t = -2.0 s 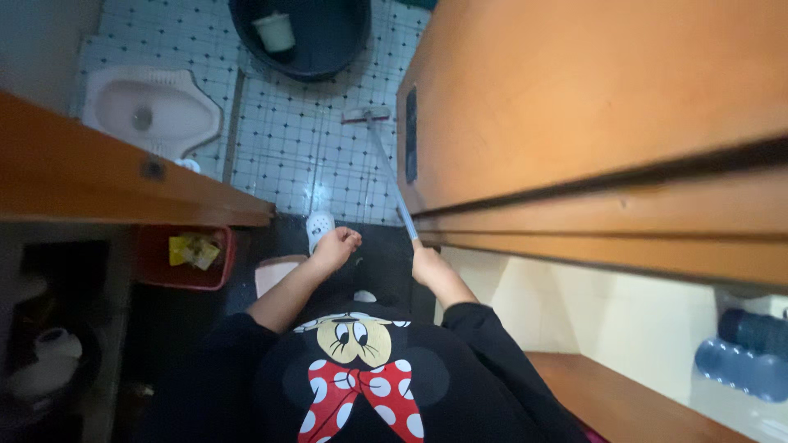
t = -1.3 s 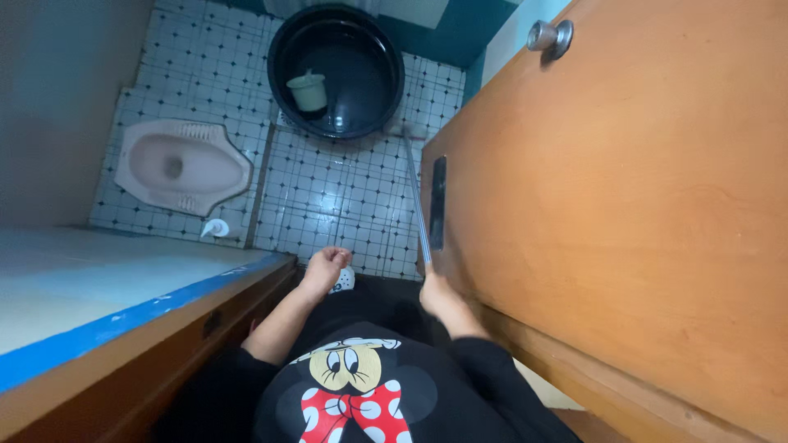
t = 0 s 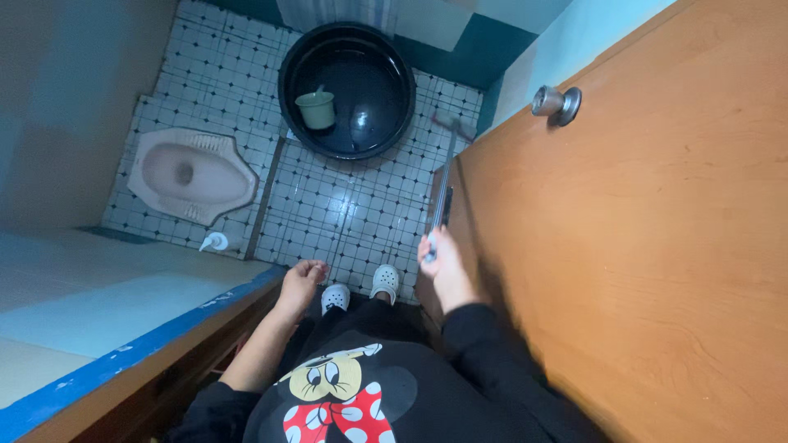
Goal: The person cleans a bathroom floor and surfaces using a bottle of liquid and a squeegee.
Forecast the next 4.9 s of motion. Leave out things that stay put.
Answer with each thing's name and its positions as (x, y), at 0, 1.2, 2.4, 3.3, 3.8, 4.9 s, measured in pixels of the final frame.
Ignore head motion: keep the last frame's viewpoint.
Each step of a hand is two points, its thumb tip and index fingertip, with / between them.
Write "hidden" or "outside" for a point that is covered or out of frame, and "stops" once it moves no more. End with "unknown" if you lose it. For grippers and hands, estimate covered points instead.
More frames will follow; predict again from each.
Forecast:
long-handled floor squeegee brush: (445, 187) (407, 265) (315, 261) (297, 139) (205, 47) (263, 35)
left hand: (320, 265)/(325, 267) (317, 267)/(323, 266) (312, 267)/(315, 268) (304, 179)/(309, 180) (226, 110)/(232, 113) (201, 97)/(211, 96)
right hand: (437, 226)/(434, 229) (432, 345)/(432, 330) (370, 316)/(374, 318) (350, 176)/(350, 162) (262, 89)/(260, 77) (334, 64)/(328, 57)

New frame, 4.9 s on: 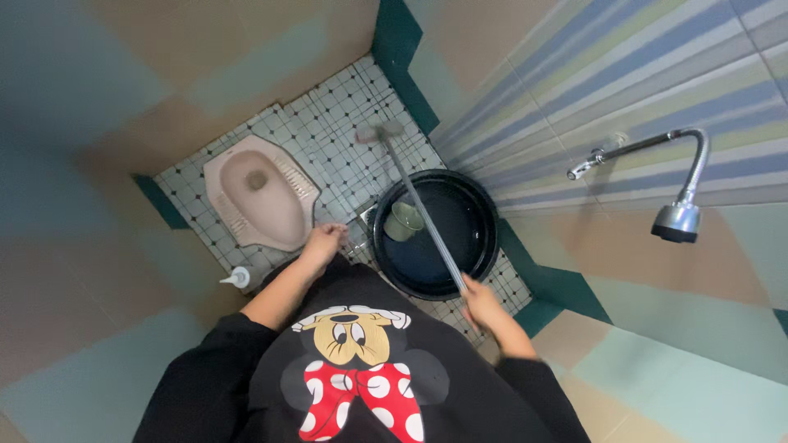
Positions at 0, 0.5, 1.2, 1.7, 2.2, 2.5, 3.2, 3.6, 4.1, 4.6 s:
long-handled floor squeegee brush: (425, 217) (433, 226) (409, 205) (373, 164) (417, 222) (367, 171) (363, 175) (425, 243) (415, 191) (432, 180)
left hand: (340, 227)/(348, 228) (355, 242)/(358, 243) (354, 244)/(357, 243) (364, 247)/(365, 249) (339, 238)/(344, 241) (332, 235)/(337, 236) (330, 221)/(336, 221) (317, 225)/(324, 227) (325, 224)/(333, 222) (332, 230)/(338, 231)
right hand: (463, 291)/(460, 273) (477, 312)/(475, 297) (444, 288)/(443, 267) (414, 251)/(411, 232) (490, 306)/(470, 278) (429, 238)/(417, 222) (418, 240)/(411, 226) (472, 336)/(477, 299) (462, 257)/(454, 243) (481, 251)/(475, 226)

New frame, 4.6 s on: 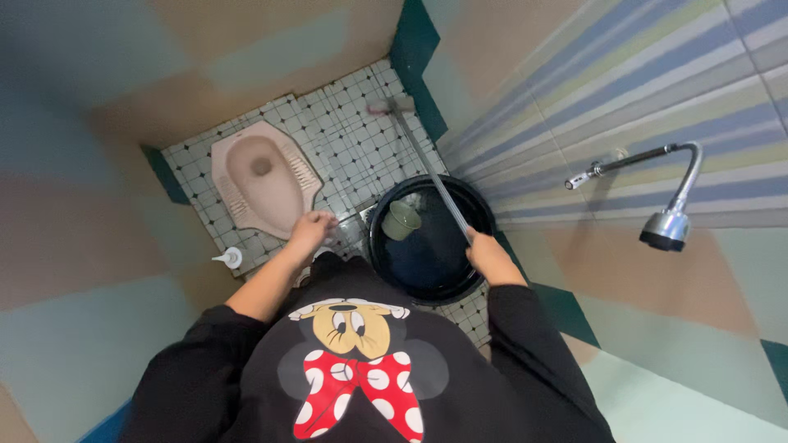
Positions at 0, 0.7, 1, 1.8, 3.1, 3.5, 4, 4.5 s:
long-handled floor squeegee brush: (433, 176) (428, 147) (418, 164) (381, 206) (399, 222) (382, 228) (390, 239) (344, 207)
left hand: (329, 216)/(335, 217) (324, 221)/(330, 222) (320, 215)/(326, 215) (289, 198)/(297, 200) (328, 274)/(334, 272) (311, 277)/(317, 273) (296, 262)/(303, 257) (304, 239)/(311, 237)
right hand: (473, 252)/(470, 227) (472, 218)/(467, 203) (471, 247)/(460, 227) (446, 297)/(426, 268) (448, 287)/(443, 261) (447, 297)/(437, 278) (449, 325)/(453, 288) (422, 292)/(413, 264)

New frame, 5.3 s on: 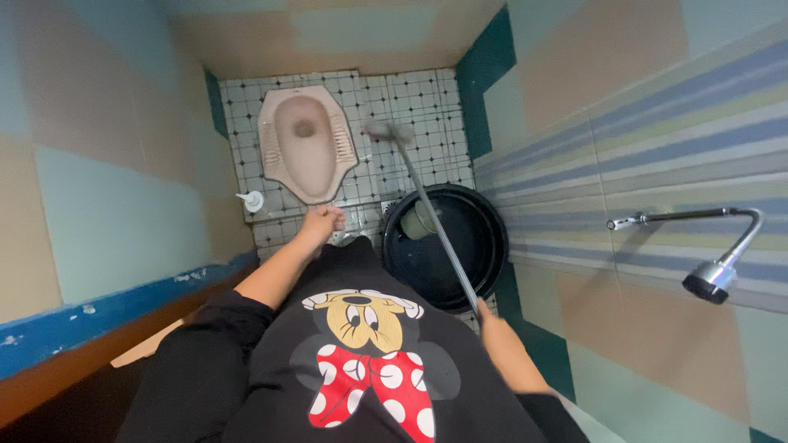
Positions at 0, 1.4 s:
long-handled floor squeegee brush: (437, 225) (432, 162)
left hand: (338, 213)/(342, 213) (368, 205)/(375, 206)
right hand: (484, 330)/(481, 298) (454, 225)/(453, 219)

